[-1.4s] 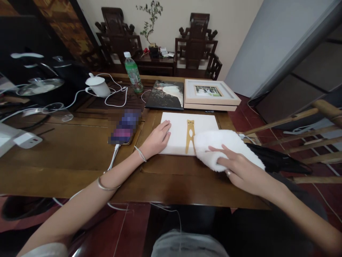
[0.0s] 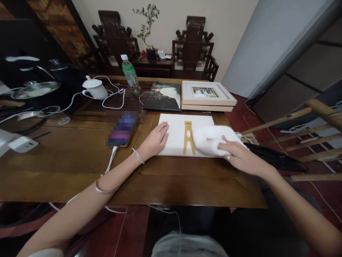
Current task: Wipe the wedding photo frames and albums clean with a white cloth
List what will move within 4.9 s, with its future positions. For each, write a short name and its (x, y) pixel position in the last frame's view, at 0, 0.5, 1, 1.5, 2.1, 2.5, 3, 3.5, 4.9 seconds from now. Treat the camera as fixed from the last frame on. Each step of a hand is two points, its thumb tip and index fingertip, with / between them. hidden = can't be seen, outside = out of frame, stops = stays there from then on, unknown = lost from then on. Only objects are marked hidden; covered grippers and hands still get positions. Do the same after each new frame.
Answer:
white fluffy cloth: (216, 141) (213, 121) (218, 146) (212, 119) (217, 148) (209, 120) (201, 152) (195, 120) (192, 139)
right hand: (227, 156)/(216, 157) (215, 131)/(210, 133) (234, 158)/(228, 161) (213, 127)/(209, 129) (233, 161)/(223, 163) (201, 127)/(193, 124) (200, 177)/(185, 174) (189, 133)/(180, 128) (184, 158)/(173, 153)

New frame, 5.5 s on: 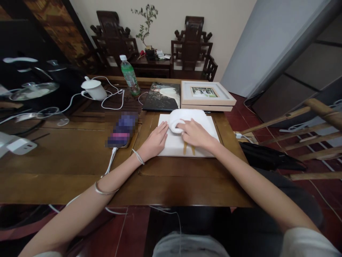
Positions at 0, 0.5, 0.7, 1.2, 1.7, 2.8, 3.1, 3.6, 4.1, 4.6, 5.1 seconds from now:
white fluffy cloth: (188, 121) (193, 146) (194, 149) (181, 123) (196, 149) (211, 120) (218, 147) (211, 123) (217, 145) (213, 127) (215, 133)
left hand: (168, 135)/(171, 125) (167, 136)/(171, 125) (167, 135)/(171, 126) (165, 126)/(168, 116) (169, 133)/(170, 123) (169, 136)/(171, 126) (169, 136)/(171, 126) unknown
right hand: (185, 133)/(176, 130) (184, 168)/(175, 164) (188, 170)/(177, 167) (174, 141)/(166, 135) (189, 167)/(181, 167) (207, 131)/(198, 129) (225, 171)/(214, 172) (212, 135)/(202, 135) (223, 168)/(211, 169) (215, 139)/(208, 142) (216, 150)/(205, 149)

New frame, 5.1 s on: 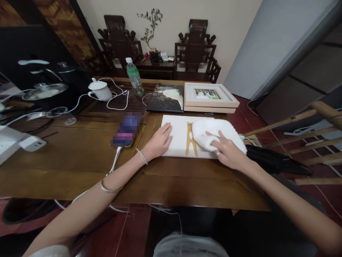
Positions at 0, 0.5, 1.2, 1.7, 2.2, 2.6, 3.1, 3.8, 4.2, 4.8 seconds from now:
white fluffy cloth: (218, 135) (220, 141) (221, 140) (216, 136) (196, 130) (200, 151) (195, 122) (194, 129) (184, 128) (197, 130)
left hand: (172, 137)/(174, 127) (172, 137)/(173, 127) (172, 137)/(174, 127) (172, 137)/(173, 127) (172, 137)/(173, 127) (171, 137)/(174, 127) (170, 136)/(174, 127) (171, 135)/(174, 127) (167, 126)/(171, 119) (172, 134)/(173, 126)
right hand: (218, 152)/(207, 151) (226, 157)/(216, 159) (222, 156)/(210, 155) (223, 150)/(215, 150) (192, 147)/(181, 144) (200, 173)/(184, 172) (187, 137)/(178, 132) (192, 144)/(181, 142) (174, 146)/(167, 142) (200, 143)/(192, 146)

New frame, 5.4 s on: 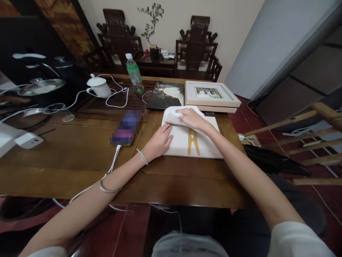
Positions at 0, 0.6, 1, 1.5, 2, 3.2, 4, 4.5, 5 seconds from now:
white fluffy cloth: (183, 116) (220, 148) (216, 132) (217, 130) (221, 140) (214, 126) (202, 144) (187, 125) (199, 147)
right hand: (184, 119)/(179, 121) (225, 169)/(214, 169) (216, 147)/(208, 146) (210, 142)/(204, 140) (217, 153)/(213, 153) (205, 126)/(208, 131) (197, 163)/(188, 159) (175, 139)/(169, 136) (194, 162)/(189, 165)

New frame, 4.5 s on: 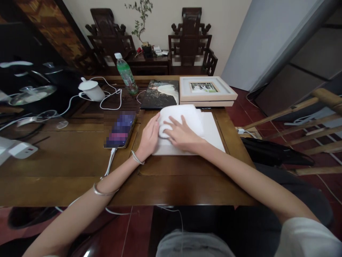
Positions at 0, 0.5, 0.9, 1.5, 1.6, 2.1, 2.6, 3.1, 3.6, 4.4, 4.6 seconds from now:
white fluffy cloth: (182, 122) (194, 144) (184, 115) (207, 116) (212, 120) (221, 147) (193, 115) (218, 125) (220, 137) (203, 149) (222, 140)
white wedding photo plaque with gold stand: (203, 136) (203, 136) (203, 136) (203, 136) (203, 136) (203, 136) (203, 136) (203, 136) (203, 136) (203, 136) (189, 134)
left hand: (159, 123)/(162, 115) (167, 130)/(168, 123) (168, 133)/(171, 124) (168, 134)/(171, 124) (168, 134)/(171, 125) (169, 134)/(171, 125) (168, 134)/(170, 125) (168, 134)/(171, 125) (168, 134)/(170, 125) (168, 132)/(166, 122) (165, 130)/(162, 120)
right hand: (171, 137)/(164, 135) (190, 161)/(185, 164) (168, 118)/(168, 121) (196, 118)/(195, 122) (199, 126)/(196, 127) (215, 162)/(215, 166) (183, 110)/(183, 115) (209, 125)/(213, 133) (211, 136)/(215, 144) (202, 167)/(194, 169) (216, 155)/(215, 158)

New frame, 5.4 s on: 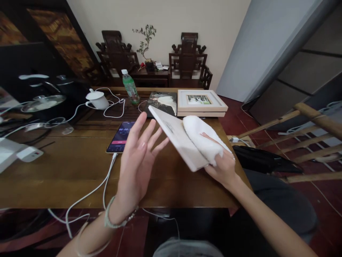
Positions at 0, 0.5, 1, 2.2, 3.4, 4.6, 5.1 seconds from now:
white fluffy cloth: (206, 139) (228, 166) (223, 150) (216, 141) stops
white wedding photo plaque with gold stand: (184, 137) (199, 137) (177, 148) (152, 99) (162, 90) (153, 105) (158, 106)
black wedding photo plaque: (162, 102) (162, 102) (162, 102) hidden (151, 112) hidden hidden
left hand: (146, 136)/(147, 112) (172, 156)/(175, 150) (161, 161)/(162, 150) (156, 110)/(155, 104) (148, 114)/(148, 110) unknown
right hand: (202, 157)/(201, 158) (218, 132)/(211, 130) (223, 125)/(220, 127) (174, 110)/(160, 103) (184, 101)/(169, 92) (165, 113)/(156, 109) (167, 115)/(160, 109)

